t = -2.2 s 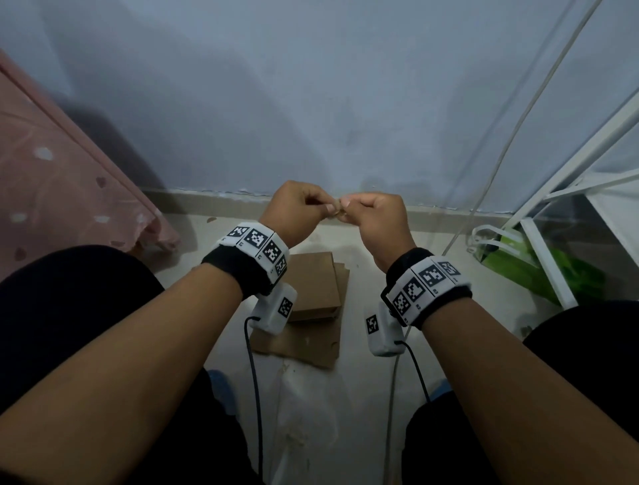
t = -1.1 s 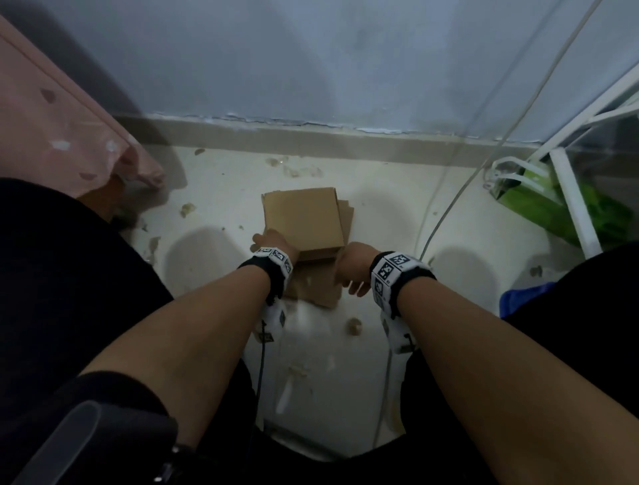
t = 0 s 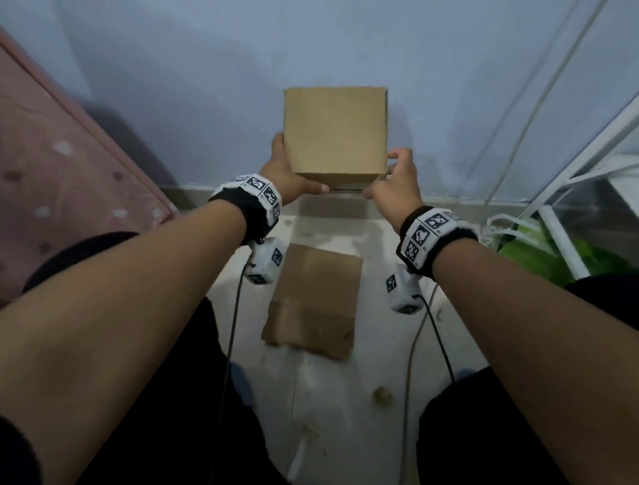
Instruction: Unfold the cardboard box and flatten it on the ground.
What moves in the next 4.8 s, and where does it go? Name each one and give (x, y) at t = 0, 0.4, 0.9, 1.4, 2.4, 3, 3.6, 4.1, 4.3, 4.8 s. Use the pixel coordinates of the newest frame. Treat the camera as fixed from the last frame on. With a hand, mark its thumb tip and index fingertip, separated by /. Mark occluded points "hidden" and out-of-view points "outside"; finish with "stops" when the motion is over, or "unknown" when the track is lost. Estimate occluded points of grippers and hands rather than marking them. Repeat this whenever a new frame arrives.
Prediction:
small brown cardboard box: (335, 136) (365, 96) (375, 92) (357, 124) (369, 175) (352, 192) (368, 141) (362, 143) (367, 137) (350, 123)
left hand: (329, 184)/(289, 140) (349, 154)/(300, 90) (368, 177)/(324, 104) (356, 166)/(304, 131) (336, 130)/(319, 154) (357, 165)/(346, 155) (340, 165)/(277, 89) (324, 154)/(302, 113) (316, 152)/(309, 137) (296, 141)/(300, 131)
right hand: (367, 190)/(384, 155) (388, 149)/(433, 106) (419, 176)/(439, 127) (393, 163)/(416, 115) (406, 182)/(412, 151) (371, 183)/(395, 170) (393, 160)/(404, 168) (412, 163)/(409, 147) (424, 159)/(408, 144) (417, 156)/(413, 148)

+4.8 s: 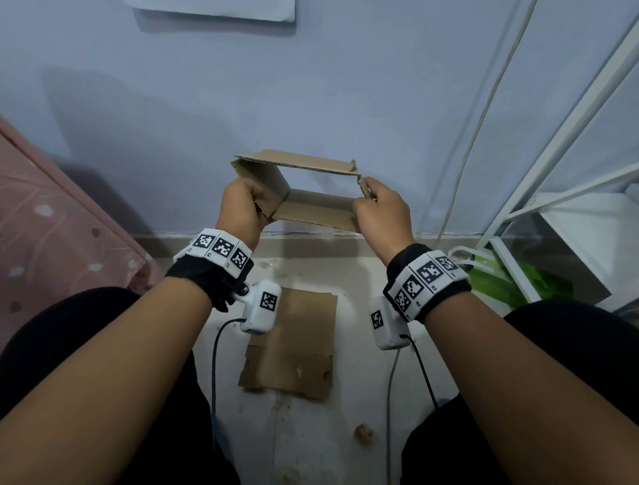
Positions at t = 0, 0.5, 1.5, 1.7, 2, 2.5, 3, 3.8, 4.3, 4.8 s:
small brown cardboard box: (303, 190) (304, 172) (304, 198) (319, 198) (310, 171) (313, 186) (329, 190) (318, 180) (328, 171) (342, 178)
left hand: (262, 200)/(265, 193) (280, 174)/(284, 183) (264, 181)/(259, 182) (283, 185)/(276, 192) (263, 190)/(270, 173) (247, 157)/(269, 169) (286, 220)/(279, 227) (264, 196)/(271, 175) (291, 207)/(291, 195) (299, 231)/(297, 221)
right hand: (365, 208)/(360, 203) (345, 224)/(343, 185) (348, 198)/(372, 222) (361, 196)/(384, 219) (380, 181)/(357, 181) (357, 218)/(369, 189) (374, 229)/(380, 193) (380, 194)/(357, 199) (375, 217)/(368, 187) (373, 229)/(380, 200)

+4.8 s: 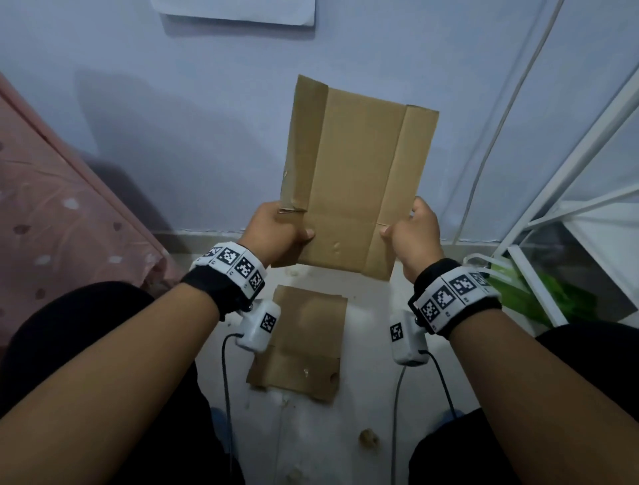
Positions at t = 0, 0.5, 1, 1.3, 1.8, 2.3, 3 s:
small brown cardboard box: (354, 180) (343, 210) (361, 213) (349, 229) (318, 277) (305, 329) (306, 332)
left hand: (310, 232)/(309, 222) (299, 187)/(302, 209) (316, 214)/(312, 191) (295, 216)/(307, 207) (286, 269)/(281, 274) (278, 330)/(276, 327) (301, 348)/(298, 328)
right hand: (384, 232)/(393, 203) (395, 203)/(386, 231) (421, 212)/(413, 240) (406, 236)/(403, 250) (353, 292)/(353, 290) (328, 339)/(333, 329) (306, 351)/(311, 333)

